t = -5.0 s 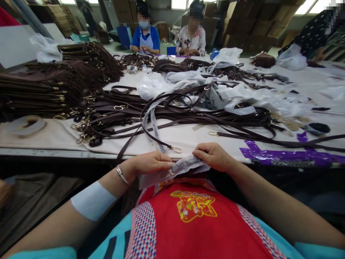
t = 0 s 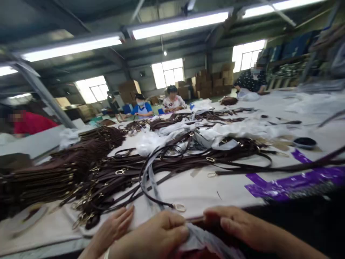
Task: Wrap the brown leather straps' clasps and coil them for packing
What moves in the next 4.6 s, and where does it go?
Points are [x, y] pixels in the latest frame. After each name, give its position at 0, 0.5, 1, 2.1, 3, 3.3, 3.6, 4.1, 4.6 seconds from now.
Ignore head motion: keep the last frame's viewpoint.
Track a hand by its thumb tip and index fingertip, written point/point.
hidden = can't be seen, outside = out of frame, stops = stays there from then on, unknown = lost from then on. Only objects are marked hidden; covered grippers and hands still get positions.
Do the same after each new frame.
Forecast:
brown strap in translucent sleeve: [202, 240] [191, 228] [181, 218] [187, 205] [193, 211] [184, 214] [158, 176] [200, 193] [167, 177]

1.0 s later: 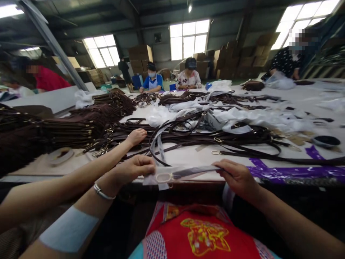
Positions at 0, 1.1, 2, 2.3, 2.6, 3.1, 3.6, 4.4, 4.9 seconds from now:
brown strap in translucent sleeve: [186, 173] [192, 166] [196, 171] [190, 170] [170, 139] [205, 160] [179, 140] [191, 165] [166, 138]
left hand: [154, 167]/[156, 174] [193, 176]/[194, 176] unknown
right hand: [217, 171]/[210, 167] [207, 164]/[203, 164] [226, 158]/[222, 153] [201, 171]/[204, 180] [192, 182]/[192, 186] [251, 152]/[246, 152] [200, 184]/[198, 180] [209, 166]/[204, 182] [198, 171]/[195, 184]

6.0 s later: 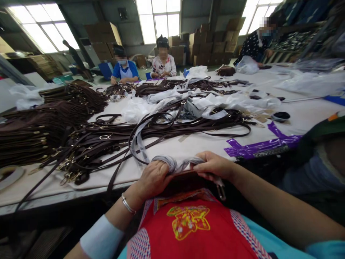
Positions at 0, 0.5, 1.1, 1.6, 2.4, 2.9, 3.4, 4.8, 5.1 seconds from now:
brown strap in translucent sleeve: [170, 164] [156, 180] [166, 168] [174, 190] [175, 190] hidden hidden hidden [166, 160]
small translucent paper strip: [183, 137] [183, 137] [183, 137] [183, 137] [183, 137] [179, 140] [175, 144] hidden [154, 159]
left hand: [172, 176]/[168, 176] [146, 164]/[155, 184] [159, 170]/[169, 168] [174, 195]/[178, 200] [176, 189]/[173, 199] unknown
right hand: [194, 172]/[192, 172] [182, 173]/[178, 177] [169, 172]/[167, 174] [177, 190]/[178, 186] [177, 190]/[177, 184] [184, 140]/[183, 138] [173, 144]/[170, 140] [173, 169]/[171, 144] [173, 165]/[173, 167]

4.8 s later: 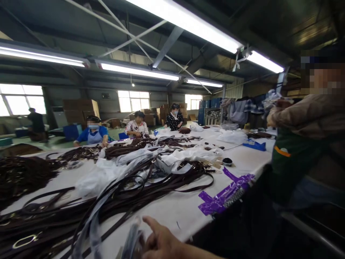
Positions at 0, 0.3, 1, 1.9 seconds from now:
brown strap in translucent sleeve: hidden [133, 254] outside outside
small translucent paper strip: hidden [116, 258] outside outside
right hand: outside/[142, 220] outside outside outside

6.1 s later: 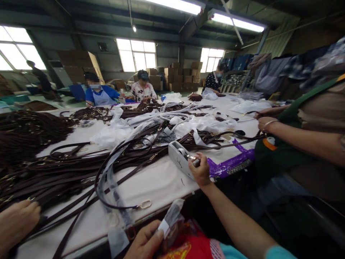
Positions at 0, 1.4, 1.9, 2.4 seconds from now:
brown strap in translucent sleeve: hidden [158, 206] [146, 200] [145, 201]
small translucent paper strip: hidden [154, 212] [150, 206] [150, 209]
right hand: [190, 162]/[197, 154] [187, 183]/[189, 186] [151, 208]/[156, 216] [149, 210]/[161, 217]

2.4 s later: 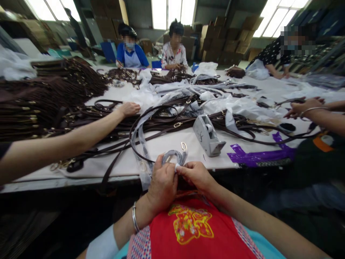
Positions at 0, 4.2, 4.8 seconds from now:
brown strap in translucent sleeve: [141, 132] [199, 162] [200, 186]
left hand: [177, 173]/[181, 172] [126, 168]/[116, 170] [140, 163]/[132, 164]
right hand: [177, 168]/[185, 176] [301, 150]/[296, 148] unknown

